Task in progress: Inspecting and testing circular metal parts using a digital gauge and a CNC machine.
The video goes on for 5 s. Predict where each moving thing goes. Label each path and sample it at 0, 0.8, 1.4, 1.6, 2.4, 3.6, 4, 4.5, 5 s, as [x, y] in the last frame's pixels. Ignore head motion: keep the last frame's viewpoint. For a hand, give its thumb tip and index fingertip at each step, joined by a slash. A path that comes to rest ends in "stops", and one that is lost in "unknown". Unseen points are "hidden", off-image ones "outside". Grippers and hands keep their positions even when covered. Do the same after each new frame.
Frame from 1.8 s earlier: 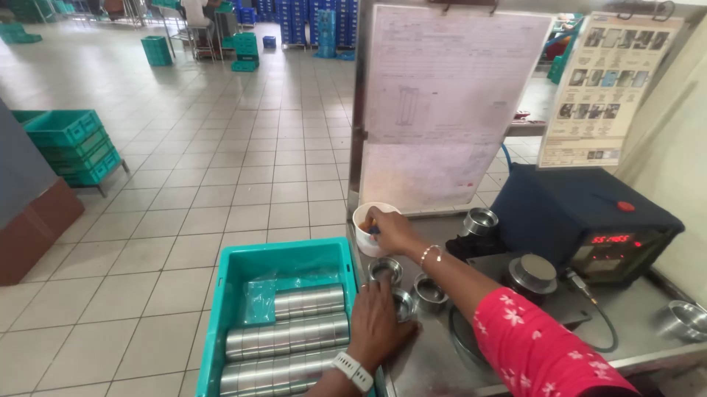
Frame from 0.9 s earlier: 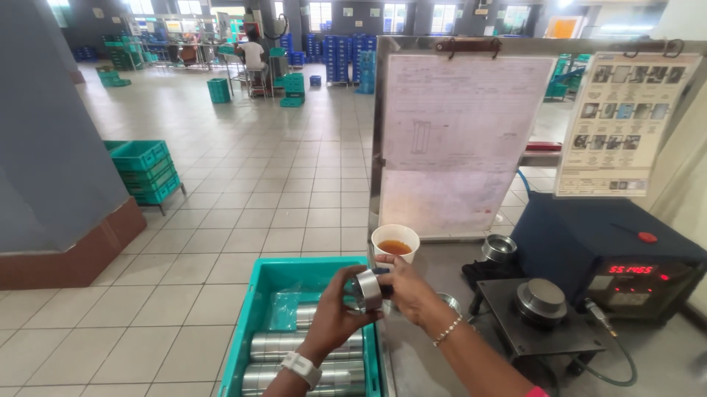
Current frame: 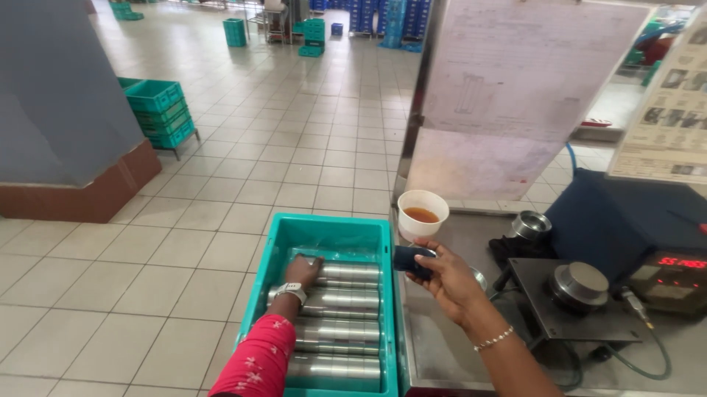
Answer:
shiny metal ring: hidden [435, 256] [389, 267] [362, 274] [302, 269] stops
shiny metal ring: [476, 280] [476, 280] [476, 280] [476, 280] [476, 280] [432, 288] [361, 256] [294, 265] hidden
dark blue applicator pad: [412, 259] [461, 283] [409, 270] [380, 266] [484, 282] [451, 285] [433, 296] [469, 326] [440, 352]
left hand: [322, 258]/[300, 255] [449, 277]/[424, 236] [411, 288]/[384, 234] [367, 248]/[375, 262] [430, 280]/[426, 245] [436, 289]/[411, 276] [375, 249]/[366, 252] [295, 281]/[303, 254] [313, 268]/[321, 239]
right hand: [419, 257]/[415, 243] [470, 279]/[480, 267] [407, 268]/[406, 248] [383, 267]/[381, 241] [498, 286]/[489, 263] [454, 286]/[448, 260] [438, 297]/[440, 265] [476, 333]/[480, 308] [442, 388]/[448, 351]

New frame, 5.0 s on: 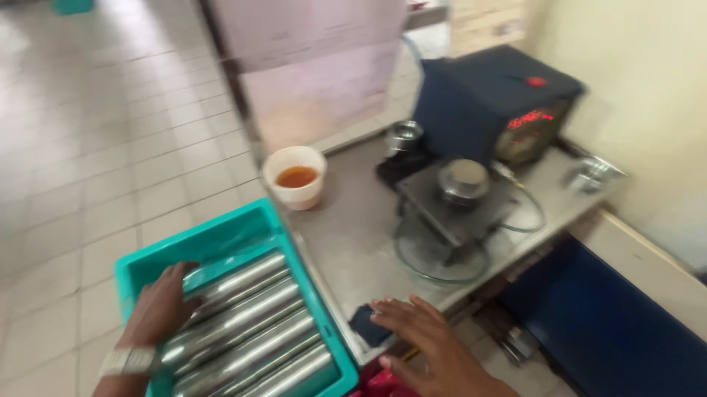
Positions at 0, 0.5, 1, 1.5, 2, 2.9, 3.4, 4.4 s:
left hand: [202, 300]/[194, 263] outside/[674, 396] outside outside outside outside outside outside
right hand: [385, 359]/[376, 318] outside unknown

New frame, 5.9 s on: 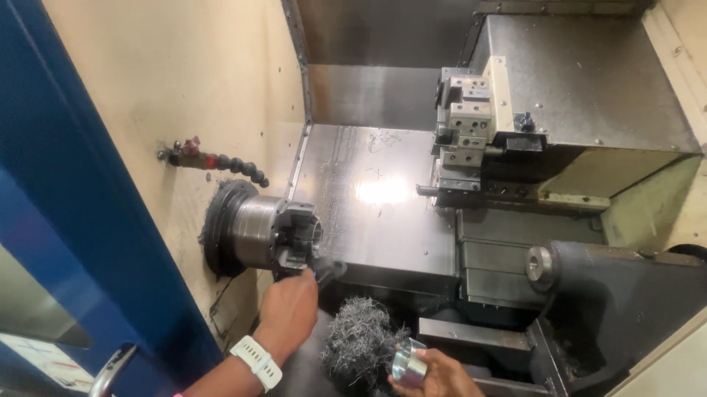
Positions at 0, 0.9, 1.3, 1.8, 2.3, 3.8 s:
black air gun with blue trigger: [320, 271] [304, 299] [152, 341] [115, 348] [100, 363] [111, 367]
shiny metal ring blank: [410, 362] [334, 241] [328, 242] [327, 241] [323, 243] [341, 248]
left hand: [307, 287]/[308, 285] [294, 333]/[284, 308] [186, 363]/[174, 323] [160, 363]/[141, 335] [152, 362]/[130, 334] [165, 370]/[141, 341]
right hand: [417, 346]/[402, 349] [340, 227]/[333, 236] [328, 227]/[332, 239] [328, 229]/[330, 236] [318, 239]/[324, 237] [320, 241]/[318, 241]

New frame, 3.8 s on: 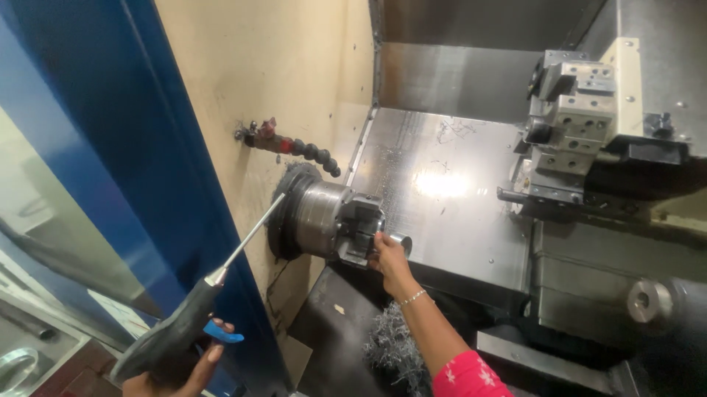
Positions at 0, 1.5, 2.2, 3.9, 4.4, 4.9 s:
black air gun with blue trigger: [175, 340] [395, 249] [402, 249] hidden hidden [176, 347]
shiny metal ring blank: [398, 245] [455, 313] [471, 333] [380, 242] [398, 245] [400, 242]
left hand: [222, 351]/[202, 317] [390, 265]/[388, 256] [389, 267]/[386, 259] unknown
right hand: [377, 234]/[374, 233] [463, 305]/[447, 307] [481, 327]/[466, 332] [375, 235]/[380, 231] [375, 233]/[369, 235] [382, 238]/[384, 236]

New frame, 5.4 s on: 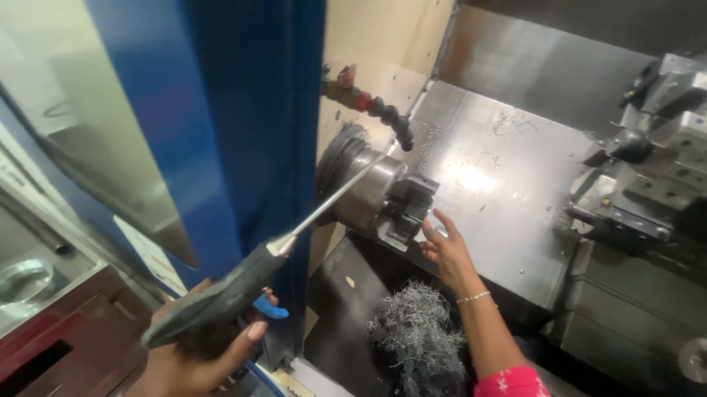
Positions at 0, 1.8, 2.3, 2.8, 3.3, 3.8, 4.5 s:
black air gun with blue trigger: [221, 307] hidden [367, 367] [383, 364] [441, 275] [472, 259] [415, 258]
shiny metal ring blank: [437, 232] [446, 286] [463, 314] [493, 340] [494, 383] outside outside
machined metal ring: hidden [428, 296] [468, 323] [508, 353] [507, 396] outside outside
right hand: [422, 223]/[430, 213] [421, 306]/[438, 296] [464, 316]/[462, 316] [500, 341]/[494, 345] [501, 384]/[498, 388] outside outside

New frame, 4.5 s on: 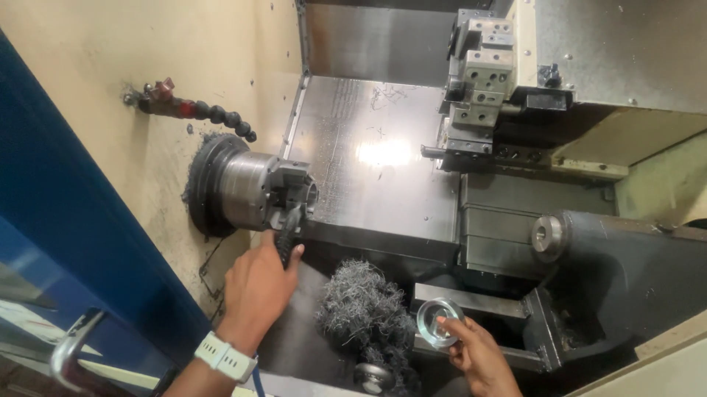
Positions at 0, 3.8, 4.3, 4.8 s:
black air gun with blue trigger: [288, 232] hidden hidden [99, 319]
shiny metal ring blank: [440, 322] [313, 199] stops
right hand: [441, 322]/[445, 327] [309, 206]/[314, 194] stops

